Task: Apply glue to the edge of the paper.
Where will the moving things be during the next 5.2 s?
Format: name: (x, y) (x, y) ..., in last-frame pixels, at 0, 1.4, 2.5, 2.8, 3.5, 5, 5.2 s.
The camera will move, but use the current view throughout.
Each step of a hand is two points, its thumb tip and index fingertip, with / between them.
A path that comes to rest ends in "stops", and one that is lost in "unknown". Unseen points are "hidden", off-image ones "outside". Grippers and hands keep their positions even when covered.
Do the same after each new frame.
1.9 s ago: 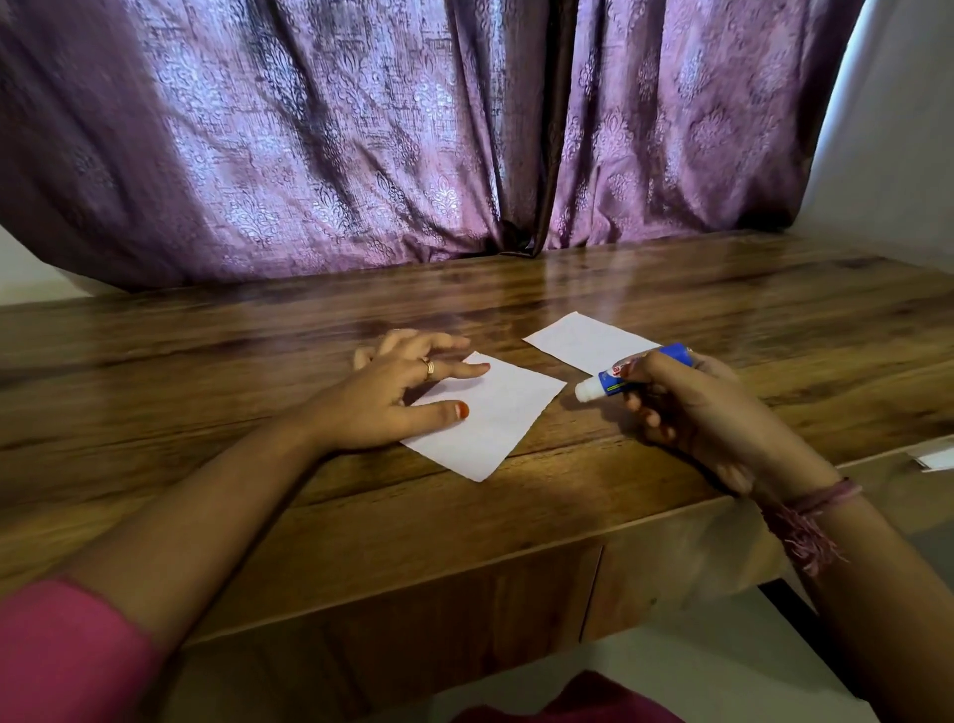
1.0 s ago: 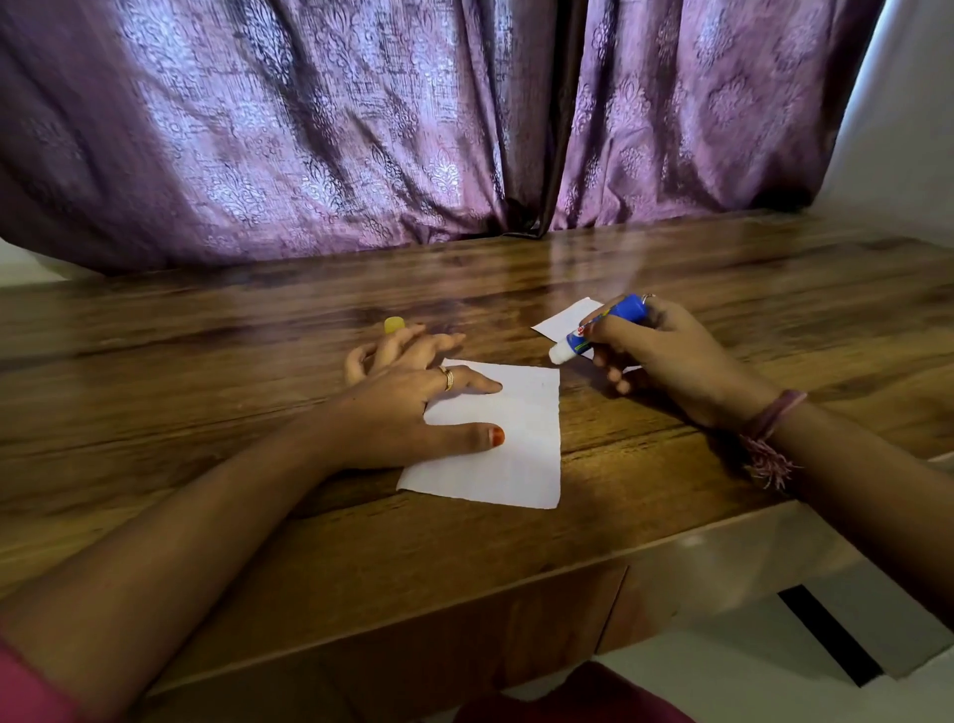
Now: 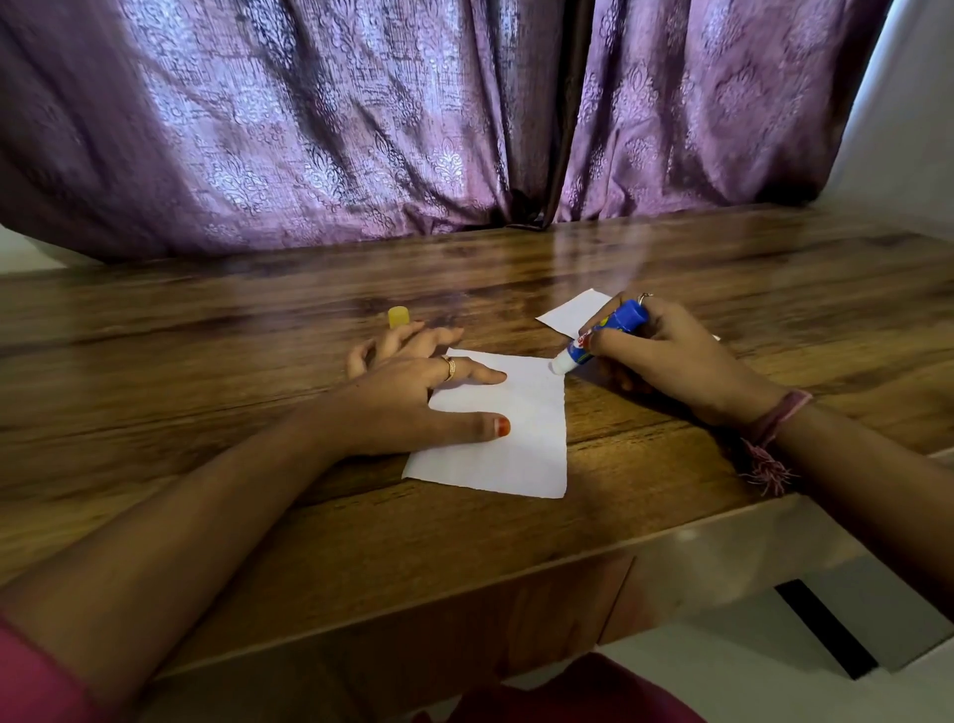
blue glue stick: (599, 337) (598, 357) (599, 369) (599, 377) (598, 383) (608, 401) (612, 419)
right hand: (583, 335)/(585, 342) (582, 358)/(580, 365) (579, 374)/(578, 374) (581, 379)/(577, 379) (575, 387)/(572, 387) (589, 404)/(587, 407) (590, 426)/(588, 428)

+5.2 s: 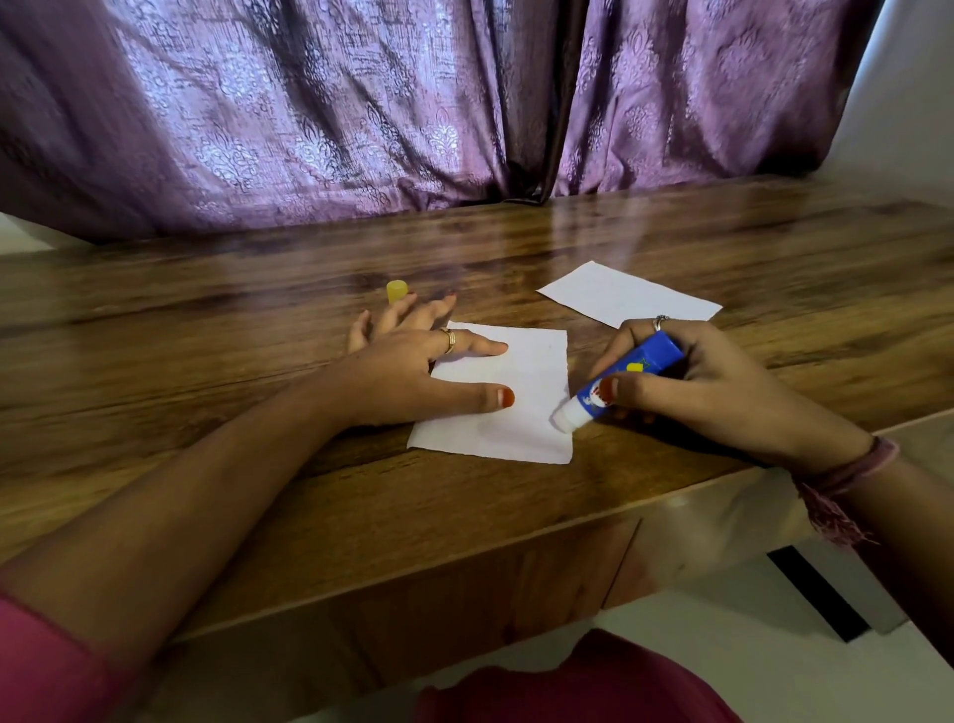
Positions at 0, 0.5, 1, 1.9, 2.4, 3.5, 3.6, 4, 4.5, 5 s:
blue glue stick: (617, 382) (620, 397) (617, 398) (667, 315) (673, 315) (632, 327) (633, 327) (632, 330) (631, 335) (630, 340)
left hand: (506, 395)/(511, 345) (505, 396)/(510, 344) (504, 396)/(512, 346) (528, 370)/(456, 353) (520, 381)/(552, 397) (526, 398)/(555, 375) stops
right hand: (596, 389)/(594, 392) (601, 409)/(592, 405) (600, 410)/(588, 406) (647, 306)/(653, 320) (655, 305)/(661, 321) (612, 328)/(618, 339) (613, 327)/(620, 340) (609, 334)/(623, 343) (611, 337)/(622, 347) (609, 345)/(612, 355)

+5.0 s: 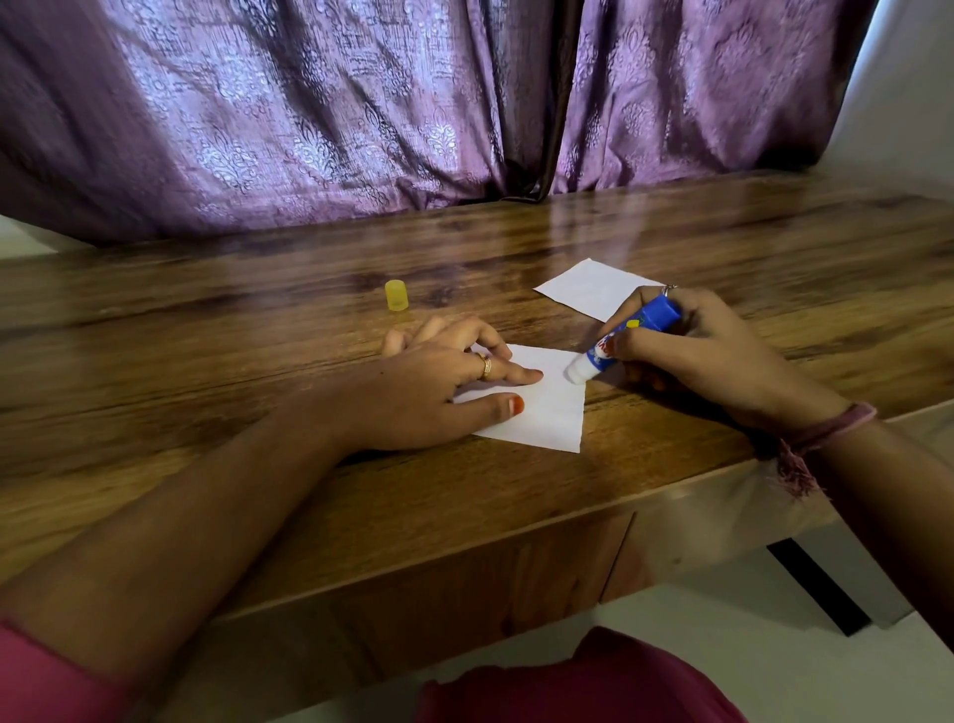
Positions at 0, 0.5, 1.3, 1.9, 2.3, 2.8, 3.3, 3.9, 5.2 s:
blue glue stick: (623, 338) (621, 346) (620, 371) (619, 380) (619, 390) (616, 388) (614, 384) (618, 373) (478, 234)
left hand: (521, 395)/(550, 372) (522, 396)/(550, 372) (520, 397)/(549, 374) (520, 399)/(548, 373) (520, 398)/(549, 375) (520, 398)/(548, 374) (520, 398)/(549, 375) (523, 399)/(546, 373) (364, 295)/(369, 309)
right hand: (602, 343)/(606, 353) (603, 351)/(603, 356) (600, 377)/(589, 374) (604, 389)/(592, 383) (602, 399)/(587, 391) (602, 396)/(589, 390) (602, 394)/(588, 388) (606, 379)/(594, 374) (478, 256)/(468, 235)

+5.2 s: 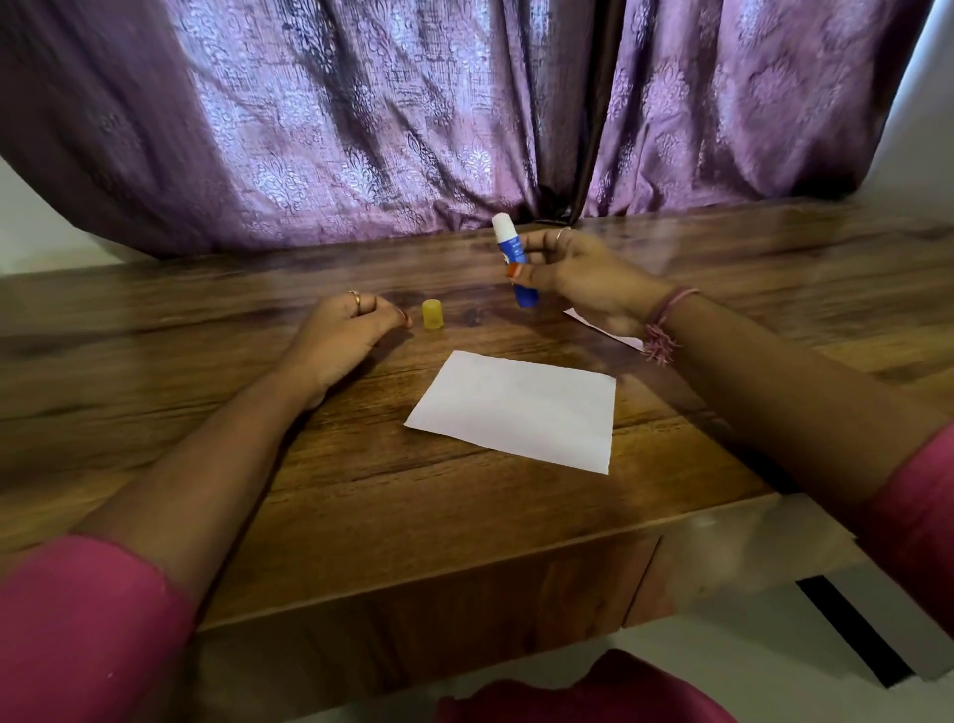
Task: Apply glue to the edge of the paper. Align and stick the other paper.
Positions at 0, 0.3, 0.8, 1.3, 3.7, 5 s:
blue glue stick: (516, 261) (487, 281) (480, 281) stops
white paper sheet: (648, 323) (648, 323) (648, 323) (648, 323) (631, 302) (583, 382)
left hand: (404, 314)/(407, 326) (404, 315)/(409, 326) (406, 315)/(412, 325) (407, 316)/(411, 328) (493, 346)/(498, 302) (492, 374)/(501, 351)
right hand: (514, 280)/(505, 260) (488, 297)/(482, 270) (482, 301)/(478, 271) (546, 273)/(539, 229) (607, 301)/(620, 302) (571, 326)/(570, 314)

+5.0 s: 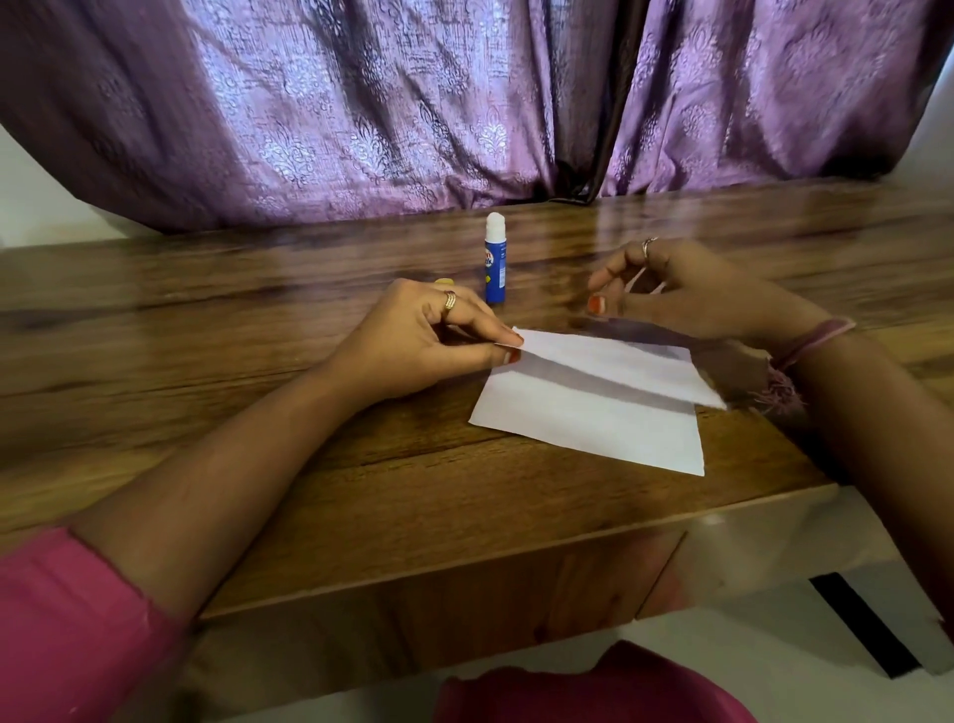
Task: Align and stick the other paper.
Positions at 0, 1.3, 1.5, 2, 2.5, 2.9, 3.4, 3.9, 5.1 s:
white paper sheet: (614, 365) (596, 362) (593, 365) (576, 380) (575, 398) stops
left hand: (508, 356)/(518, 332) (469, 381)/(472, 360) (471, 388)/(479, 362) (480, 405)/(484, 367) (476, 409)/(481, 375) (476, 411)/(478, 381) stops
right hand: (591, 307)/(590, 295) (561, 344)/(539, 331) (559, 349)/(535, 334) (532, 389)/(525, 377) (520, 420)/(517, 407) (526, 428)/(516, 416) (526, 431)/(516, 420) (514, 432)/(493, 416) (504, 431)/(483, 421)

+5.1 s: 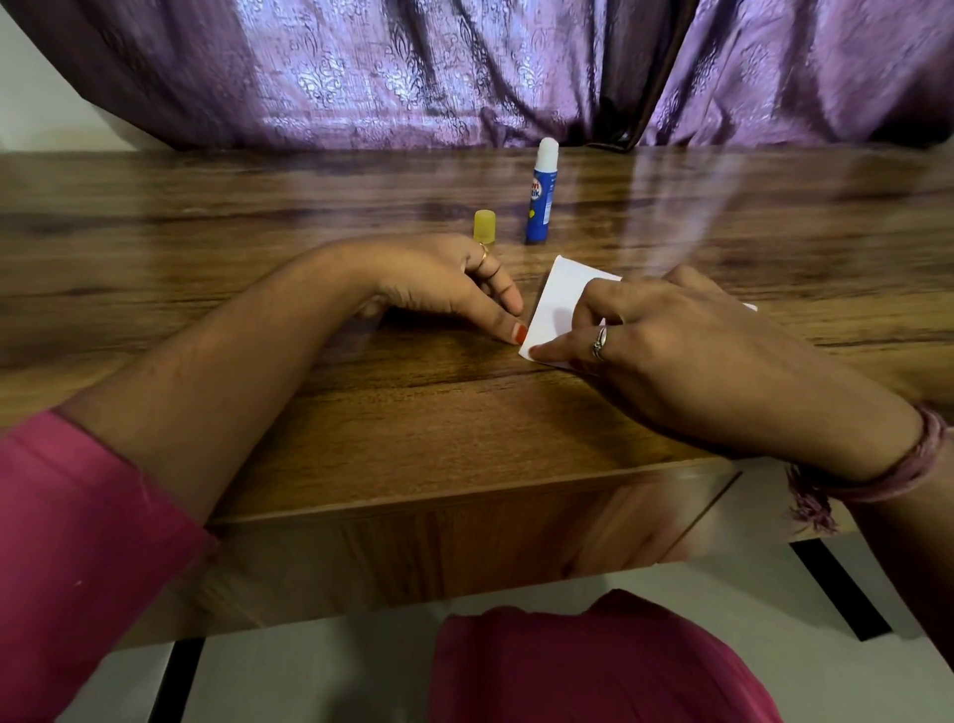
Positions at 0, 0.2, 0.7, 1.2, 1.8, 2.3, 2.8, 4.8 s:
left hand: (528, 339)/(526, 321) (512, 330)/(522, 317) (519, 343)/(530, 319) (515, 347)/(531, 319) (516, 346)/(531, 320) (526, 341)/(556, 302) (528, 336)/(532, 269) (526, 358)/(565, 299)
right hand: (562, 360)/(532, 354) (563, 360)/(530, 354) (562, 361)/(531, 349) (556, 356)/(528, 353) (561, 366)/(527, 352) (569, 362)/(527, 351) (570, 353)/(539, 357) (605, 251)/(593, 261)

